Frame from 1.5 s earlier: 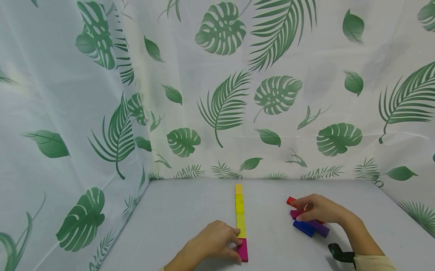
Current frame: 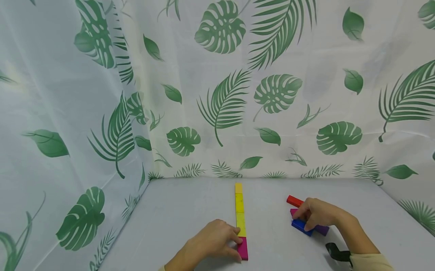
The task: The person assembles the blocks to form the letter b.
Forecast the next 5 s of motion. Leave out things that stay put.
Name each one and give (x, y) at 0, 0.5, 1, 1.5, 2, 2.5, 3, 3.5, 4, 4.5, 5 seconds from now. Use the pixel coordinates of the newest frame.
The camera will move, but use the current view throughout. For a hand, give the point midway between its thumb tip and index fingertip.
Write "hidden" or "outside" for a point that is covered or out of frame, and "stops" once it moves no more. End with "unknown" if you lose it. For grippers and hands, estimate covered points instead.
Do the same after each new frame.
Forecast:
blue block: (302, 227) (299, 226) (290, 224) (283, 221) (277, 218) (270, 216) (267, 215) (264, 215) (259, 215) stops
right hand: (305, 224) (301, 222) (292, 221) (287, 218) (281, 215) (274, 215) (272, 215) (268, 215) (264, 214) (262, 214) (261, 214)

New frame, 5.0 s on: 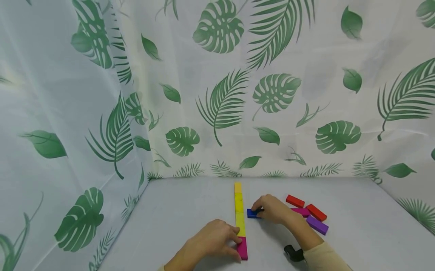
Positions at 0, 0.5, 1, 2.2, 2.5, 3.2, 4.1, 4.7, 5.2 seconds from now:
right hand: (260, 214) (259, 214) (258, 214) (258, 214) (258, 214) (257, 210) (272, 207) (287, 206) (296, 206)

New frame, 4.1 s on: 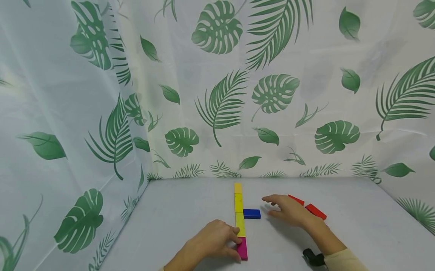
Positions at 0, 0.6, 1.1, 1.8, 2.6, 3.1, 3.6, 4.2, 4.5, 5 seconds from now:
purple block: (317, 226) (317, 226) (317, 226) (317, 226) (317, 226) (312, 228) (309, 229) (301, 227) (299, 227) (293, 226)
right hand: (271, 207) (287, 207) (296, 206) (307, 215) (312, 221) (311, 223) (309, 224) (301, 224) (299, 224) (293, 224)

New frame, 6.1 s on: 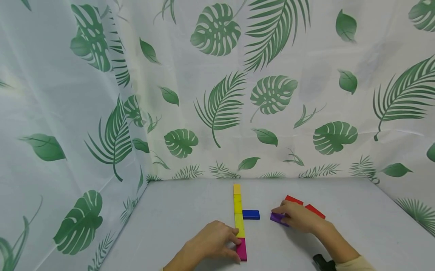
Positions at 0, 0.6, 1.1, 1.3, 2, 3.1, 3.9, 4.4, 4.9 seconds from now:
purple block: (280, 219) (276, 218) (273, 217) stops
right hand: (283, 218) (280, 217) (276, 217) (276, 217) stops

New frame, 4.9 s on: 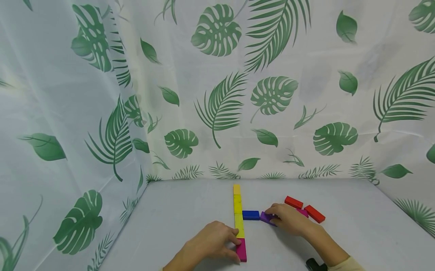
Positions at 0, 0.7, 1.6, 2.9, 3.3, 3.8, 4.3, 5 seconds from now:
magenta block: (303, 213) (303, 213) (303, 213) (303, 213) (303, 213) (297, 213) (295, 214) (292, 218)
right hand: (273, 219) (274, 219) (275, 216) (293, 209) (295, 211) (297, 214) (297, 214) (294, 217)

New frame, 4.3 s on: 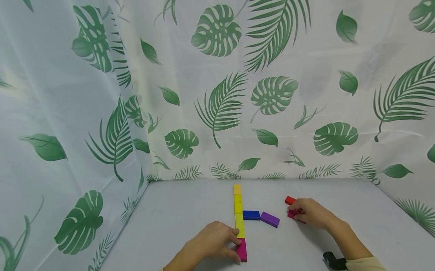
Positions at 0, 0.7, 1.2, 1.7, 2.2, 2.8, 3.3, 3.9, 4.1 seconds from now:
magenta block: (296, 214) (293, 217) (292, 220) (291, 224) (290, 225) (289, 229) (288, 230) stops
right hand: (298, 214) (295, 217) (296, 220) (298, 224) (297, 225) (297, 229) (297, 230) stops

